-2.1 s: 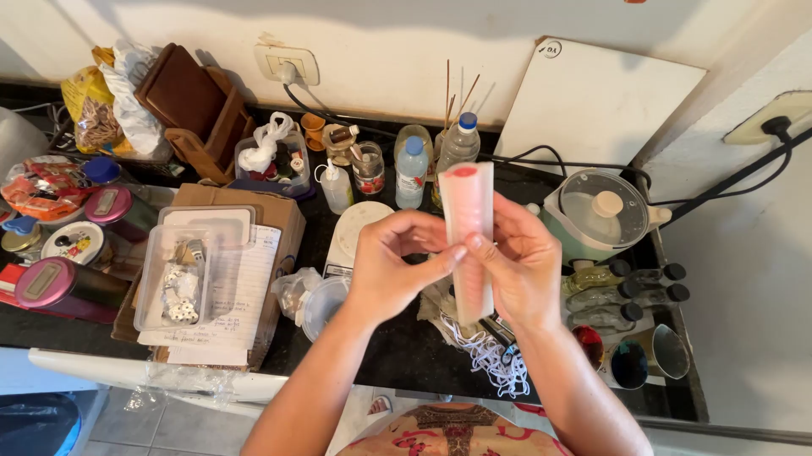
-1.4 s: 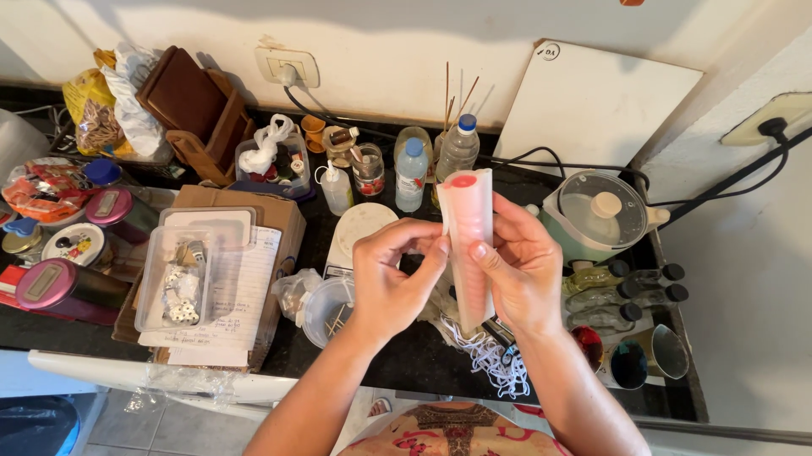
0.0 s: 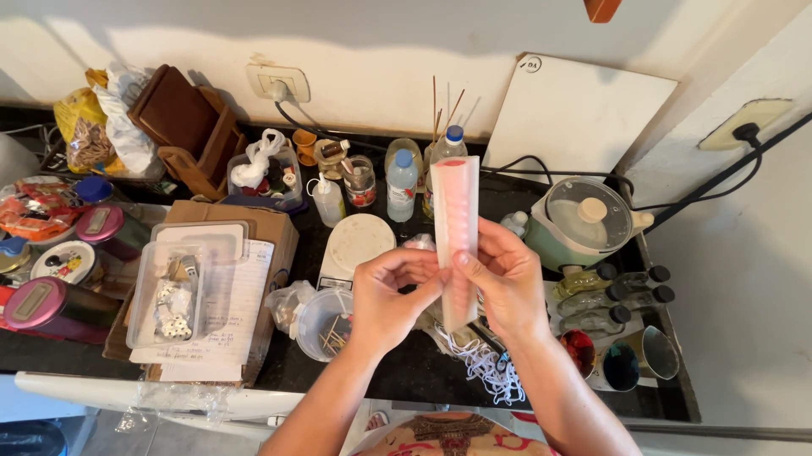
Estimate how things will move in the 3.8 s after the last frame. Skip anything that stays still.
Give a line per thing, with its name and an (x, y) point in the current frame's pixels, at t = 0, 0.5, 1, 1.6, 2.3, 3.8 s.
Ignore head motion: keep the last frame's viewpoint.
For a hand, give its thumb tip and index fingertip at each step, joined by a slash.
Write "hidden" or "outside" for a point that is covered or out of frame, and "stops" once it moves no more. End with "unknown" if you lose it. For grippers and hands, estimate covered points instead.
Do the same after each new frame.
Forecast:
left hand: (458, 275)/(444, 254) (453, 278)/(448, 258) (459, 300)/(459, 279) (471, 312)/(465, 295) (468, 330)/(462, 311) (436, 245)/(435, 236)
right hand: (457, 256)/(470, 218) (461, 252)/(470, 219) (468, 251)/(480, 218) (477, 245)/(482, 214) (475, 243)/(478, 212) (462, 262)/(471, 223)

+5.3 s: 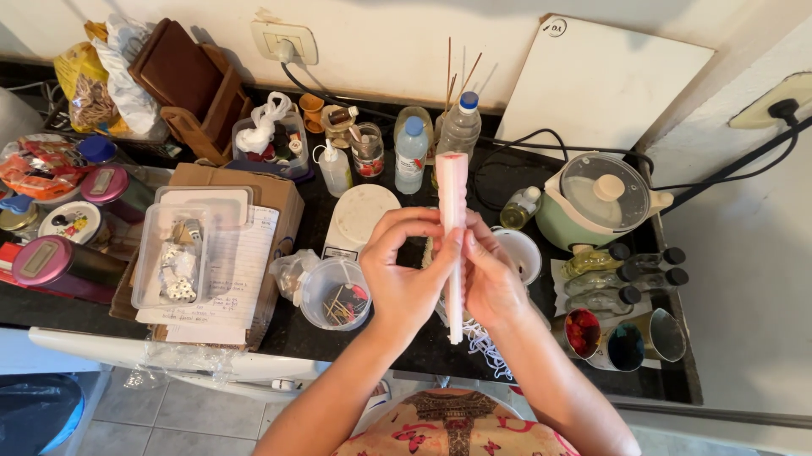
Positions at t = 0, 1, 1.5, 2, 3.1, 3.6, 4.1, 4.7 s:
translucent white candle mold: (453, 243) (455, 238) (451, 238) (457, 236) (440, 251) (435, 258) (428, 264) (430, 267)
left hand: (461, 229)/(445, 228) (466, 257)/(444, 261) (457, 262)/(444, 261) (460, 296)/(447, 301) (430, 232)/(426, 234) (430, 241)/(422, 244) (426, 238)/(417, 245) (412, 242)/(407, 249)
right hand: (467, 232)/(451, 217) (467, 230)/(456, 217) (466, 229)/(453, 223) (471, 225)/(459, 219) (446, 236)/(446, 218) (429, 258)/(430, 234) (429, 254)/(422, 250) (445, 250)/(429, 248)

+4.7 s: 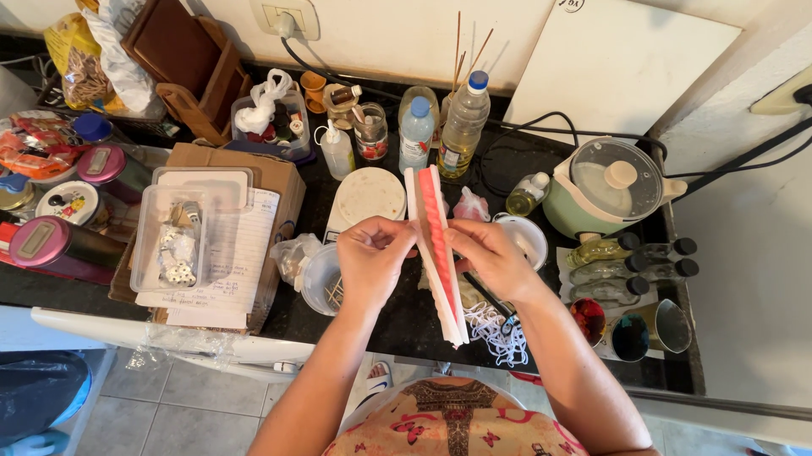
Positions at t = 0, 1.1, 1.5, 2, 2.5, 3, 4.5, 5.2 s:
translucent white candle mold: (435, 253) (423, 253) (415, 250) (410, 248) (406, 244) (404, 240) (422, 261) (426, 264)
pink spiral candle: (440, 250) (441, 249) (436, 245) (429, 240) (427, 237) (424, 235) (446, 256) (449, 259)
left hand: (417, 227)/(411, 235) (428, 233)/(422, 229) (426, 226)/(410, 220) (419, 220)/(404, 216) (409, 217)/(400, 211) (404, 215)/(397, 209) (436, 234)/(422, 233) (438, 234)/(422, 229)
right hand: (451, 236)/(434, 234) (443, 224)/(432, 226) (441, 220)/(438, 223) (437, 241)/(438, 238) (444, 260)/(443, 252) (455, 275)/(447, 265) (442, 185)/(436, 195) (451, 222)/(443, 226)

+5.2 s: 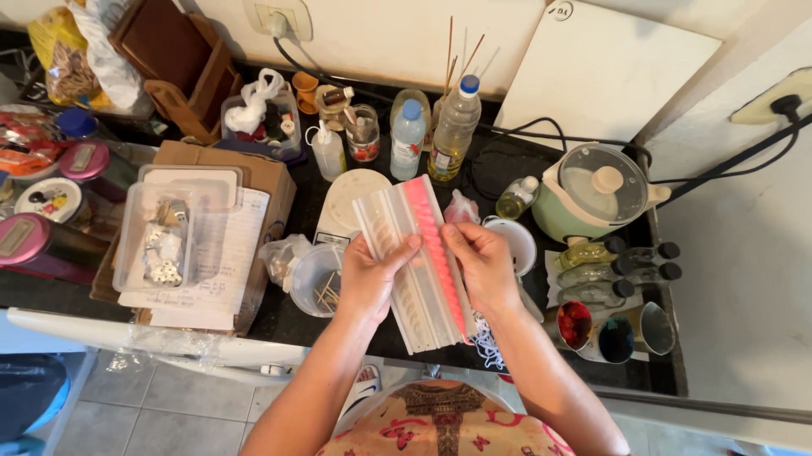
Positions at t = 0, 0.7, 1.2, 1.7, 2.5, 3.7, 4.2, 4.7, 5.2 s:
translucent white candle mold: (415, 263) (419, 257) (424, 254) (421, 252) (417, 244) (411, 244) (410, 256) (399, 270) (419, 211)
pink spiral candle: (438, 258) (440, 252) (447, 247) (444, 245) (442, 236) (436, 235) (431, 243) (416, 260) (417, 258)
left hand: (428, 233)/(411, 228) (431, 229)/(416, 223) (447, 238)/(430, 233) (442, 232)/(424, 231) (445, 247)/(431, 242) (413, 229)/(403, 214) (420, 220)/(416, 227) (413, 233)/(406, 246) (421, 231)/(414, 227)
right hand: (440, 221)/(432, 225) (453, 217)/(446, 220) (453, 214)/(449, 216) (449, 218)/(446, 220) (464, 234)/(459, 236) (466, 239)/(457, 239) (432, 237)/(434, 213) (412, 241)/(420, 224) (413, 243)/(415, 234)

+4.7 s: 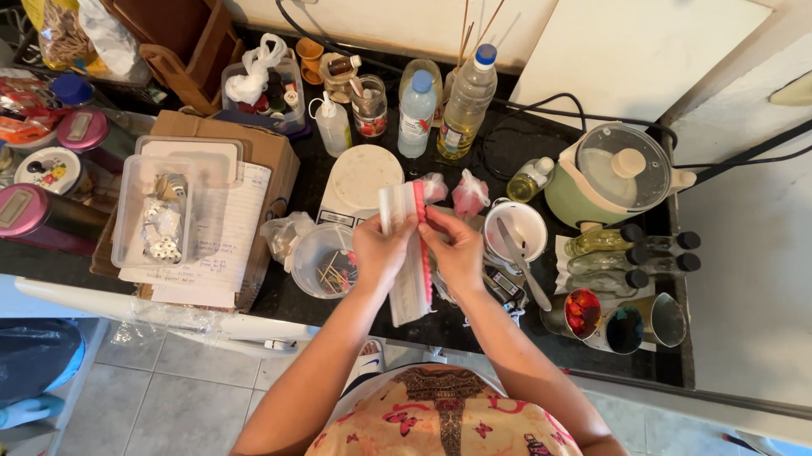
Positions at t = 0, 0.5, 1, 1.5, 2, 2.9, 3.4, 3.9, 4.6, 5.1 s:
translucent white candle mold: (406, 253) (429, 193) (405, 233) (261, 252) (220, 294) (237, 289) (204, 298) (225, 307) (345, 290) (441, 228)
pink spiral candle: (424, 244) (426, 241) (427, 239) (423, 221) (397, 270) (396, 268) (389, 268) stops
left hand: (421, 216)/(413, 229) (430, 214)/(422, 209) (423, 200)/(408, 205) (234, 198)/(239, 211) (187, 245)/(208, 242) (204, 241)/(219, 236) (168, 258)/(175, 245) (183, 265)/(195, 255) (328, 250)/(319, 249) (390, 222)/(422, 217)
right hand: (420, 224)/(429, 207) (421, 226)/(423, 217) (435, 210)/(434, 212) (416, 239)/(418, 215) (388, 299)/(384, 296) (392, 296)/(386, 291) (477, 265)/(472, 261) (470, 320)/(463, 338) (457, 318)/(446, 299) (482, 255)/(479, 234)

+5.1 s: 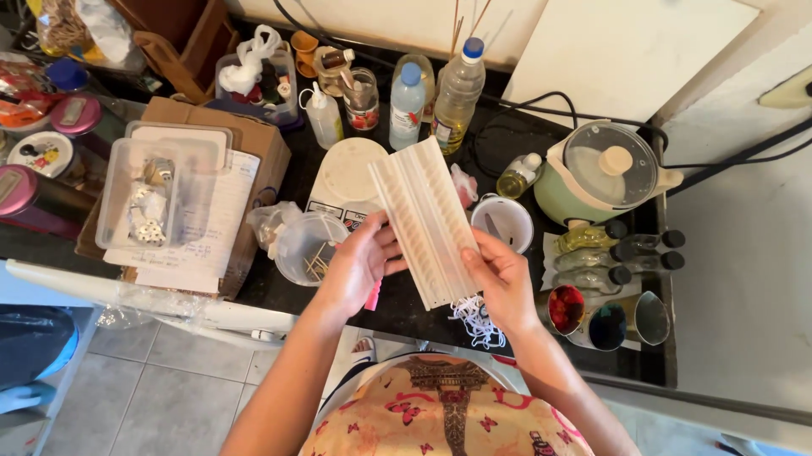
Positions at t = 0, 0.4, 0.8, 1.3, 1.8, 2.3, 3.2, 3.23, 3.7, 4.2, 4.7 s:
translucent white candle mold: (425, 223) (408, 236) (372, 243) (370, 242) (371, 244) (375, 247) (418, 271) (417, 271) (418, 274) (423, 267) (422, 268)
bunch of white wick string: (478, 319) (478, 319) (478, 319) (458, 294) (473, 309) (466, 303) (467, 318) stops
left hand: (373, 215)/(407, 212) (391, 239)/(382, 210) (363, 248)/(358, 222) (361, 251)/(357, 225) (360, 252)/(357, 225) (363, 254)/(360, 230) (406, 268)/(403, 255) (405, 269)/(402, 256) (405, 274)/(400, 260) (430, 273)/(390, 244) (484, 330)/(482, 301)
right hand: (464, 251)/(462, 230) (448, 281)/(445, 257) (468, 335)/(482, 308) (470, 309)/(467, 289) (487, 300)/(484, 300) (485, 302)/(483, 304) (481, 302)/(485, 290) (481, 302)/(485, 290) (479, 300)/(486, 297) stops

